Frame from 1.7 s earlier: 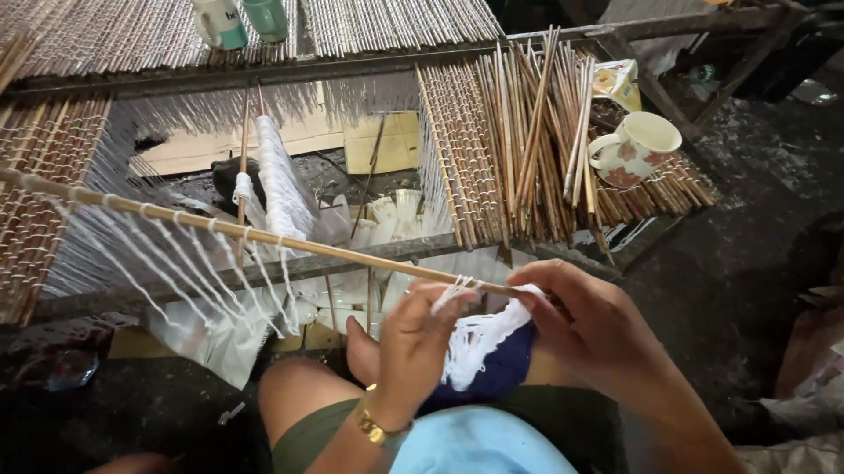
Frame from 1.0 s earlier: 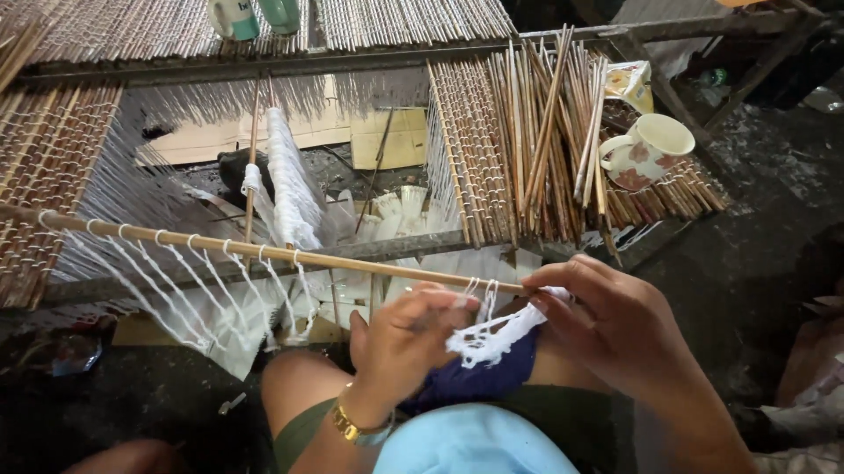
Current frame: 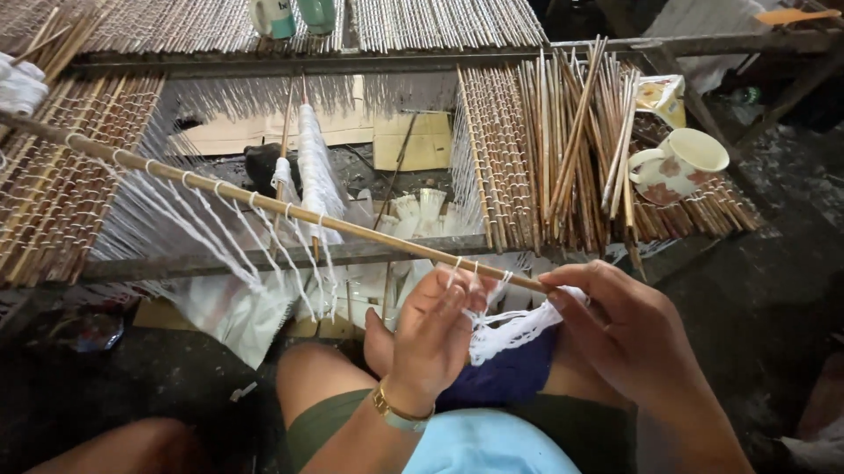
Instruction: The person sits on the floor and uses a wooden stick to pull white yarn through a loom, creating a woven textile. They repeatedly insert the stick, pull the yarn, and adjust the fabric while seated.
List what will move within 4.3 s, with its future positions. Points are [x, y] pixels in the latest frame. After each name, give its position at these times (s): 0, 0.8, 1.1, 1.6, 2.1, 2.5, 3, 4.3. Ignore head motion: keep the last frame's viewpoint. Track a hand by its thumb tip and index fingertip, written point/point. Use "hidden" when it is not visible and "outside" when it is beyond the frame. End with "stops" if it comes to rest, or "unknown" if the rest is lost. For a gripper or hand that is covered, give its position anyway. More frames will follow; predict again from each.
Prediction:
wooden stick with hanging white strings: [277, 207] [286, 214] [286, 207] [285, 207] [344, 205] [329, 243] [298, 244] [294, 253]
bundle of white yarn: [514, 329] [524, 329] [521, 329] [507, 330] [532, 316] [541, 316] [519, 325] [518, 319]
left hand: [459, 290]/[465, 296] [496, 317]/[476, 308] [465, 295]/[468, 304] [371, 270]/[388, 268] [369, 308]/[388, 331] [496, 314]/[511, 292] [514, 325]/[513, 313] [448, 282]/[463, 277]
right hand: [558, 296]/[546, 285] [555, 299]/[545, 287] [551, 294]/[540, 282] [556, 296]/[543, 283] [606, 270]/[592, 258] [566, 296]/[554, 285] [547, 302]/[530, 292] [597, 328]/[589, 305]

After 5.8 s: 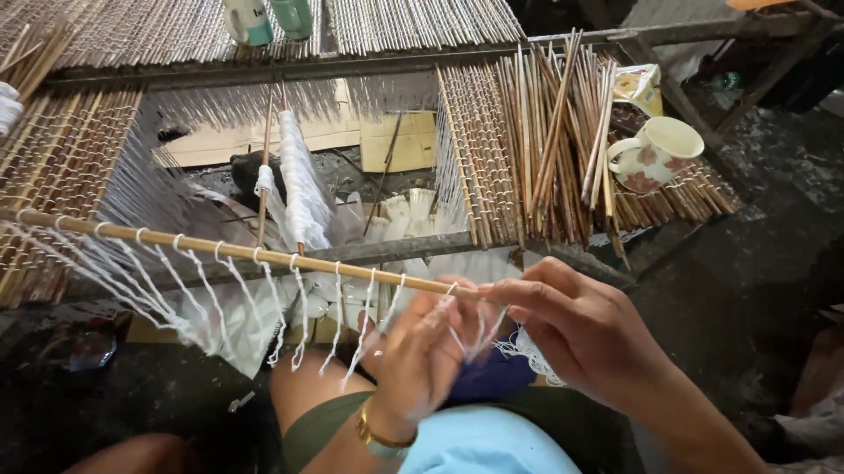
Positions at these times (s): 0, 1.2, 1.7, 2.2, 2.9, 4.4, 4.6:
wooden stick with hanging white strings: [251, 254] [598, 188] outside [381, 38] [414, 146] [444, 157] [444, 157]
left hand: [442, 309]/[459, 299] [304, 173]/[325, 162] [294, 94]/[317, 84] [359, 155]/[363, 155] [406, 229]/[405, 229] [609, 398]/[609, 364] [609, 390]/[604, 378]

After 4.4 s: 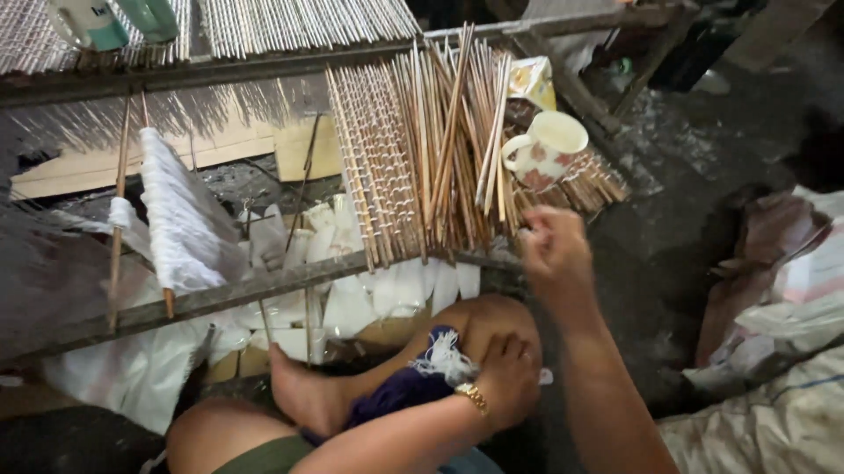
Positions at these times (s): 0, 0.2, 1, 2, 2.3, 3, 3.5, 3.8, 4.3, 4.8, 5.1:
bundle of white yarn: [451, 359] [448, 355] [329, 341] [327, 330] [338, 333] [73, 406] [332, 402] [399, 386] [385, 364] [378, 395] [396, 361]
light wooden stick: [497, 132] [496, 122] [545, 104] [473, 415] [540, 389] [173, 389] [372, 380] [458, 370] [327, 353] [340, 341] [329, 341]
left hand: [538, 392]/[537, 358] [539, 384]/[533, 372] [329, 313]/[355, 286] [322, 327]/[348, 292] [357, 335]/[347, 296] [136, 361]/[112, 382] [322, 387]/[340, 370] [336, 366]/[332, 351] [387, 361]/[397, 354] [356, 353]/[372, 359] [380, 366]/[389, 360]
right hand: [533, 235]/[527, 220] [487, 184]/[497, 177] [530, 171]/[559, 143] [382, 355]/[390, 355] [410, 336]/[417, 326] [481, 373]/[492, 369] [416, 387]/[396, 357] [396, 391]/[387, 361] [413, 350]/[394, 346] [410, 349]/[396, 341] [397, 354]/[407, 345]

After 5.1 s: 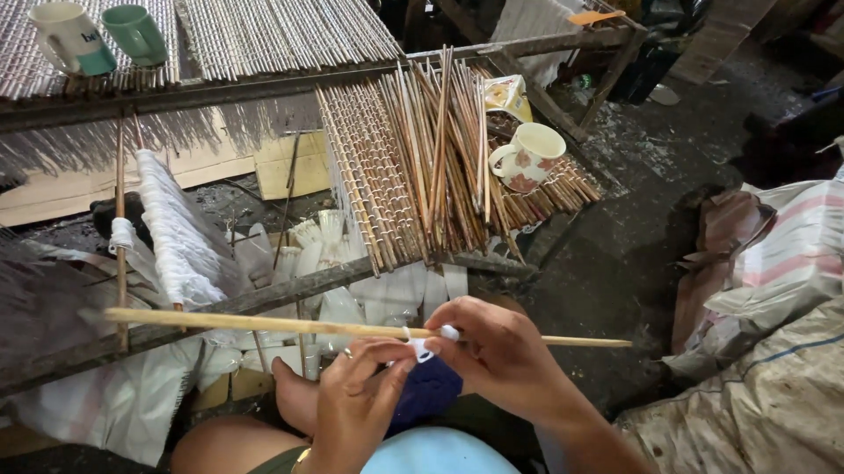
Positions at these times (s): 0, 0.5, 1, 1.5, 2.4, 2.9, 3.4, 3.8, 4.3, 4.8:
bundle of white yarn: [427, 346] [436, 347] [430, 348] [421, 355] [422, 351] [415, 361] [427, 339] [416, 347] [415, 340] [410, 367]
light wooden stick: [369, 330] [360, 337] [364, 331] [362, 333] [362, 329] [352, 332] [372, 312] [379, 314] [415, 314] [364, 313]
left hand: [404, 359]/[411, 353] [409, 360]/[422, 350] [416, 358]/[417, 342] [412, 356]/[424, 351] [419, 361]/[422, 347] [391, 346]/[401, 351] [408, 344]/[421, 337] [399, 335]/[412, 330] [351, 334]/[360, 333] [338, 322]/[359, 350]
right hand: [427, 341]/[434, 333] [420, 347]/[431, 340] [427, 337]/[434, 335] [423, 341]/[429, 334] [426, 338]/[426, 329] [430, 331]/[421, 330] [443, 324]/[429, 310] [423, 340]/[435, 320] [444, 315]/[444, 312] [427, 321]/[398, 310]

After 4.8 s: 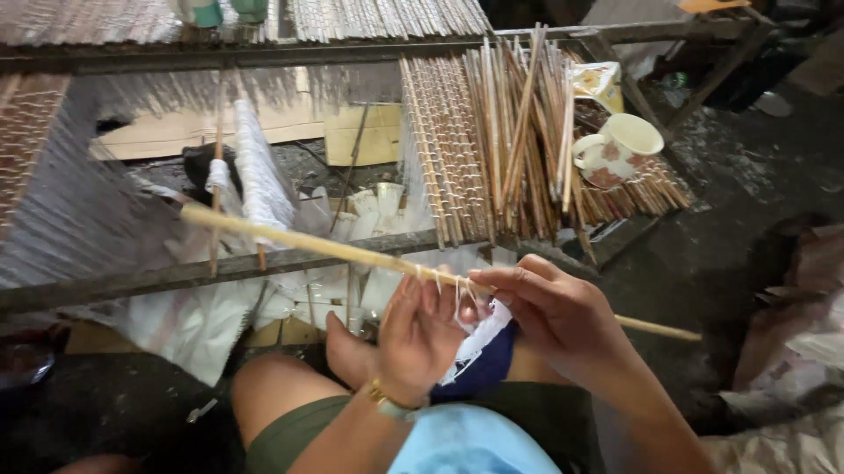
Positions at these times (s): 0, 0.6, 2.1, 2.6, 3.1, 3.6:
bundle of white yarn: [480, 336] [509, 307] [513, 309] [452, 319] [441, 311] [447, 308]
light wooden stick: [442, 276] [526, 266] [536, 261] [374, 269] [347, 258] [356, 262]
left hand: [413, 282]/[430, 311] [330, 246]/[335, 238] [427, 277]/[439, 234] [370, 267]/[409, 263] [419, 293]/[432, 290] [388, 288]/[402, 286]
right hand: [502, 294]/[475, 279] [532, 272]/[530, 261] [541, 262]/[541, 260] [501, 280]/[495, 274] [475, 282]/[483, 266] [475, 284]/[504, 282]

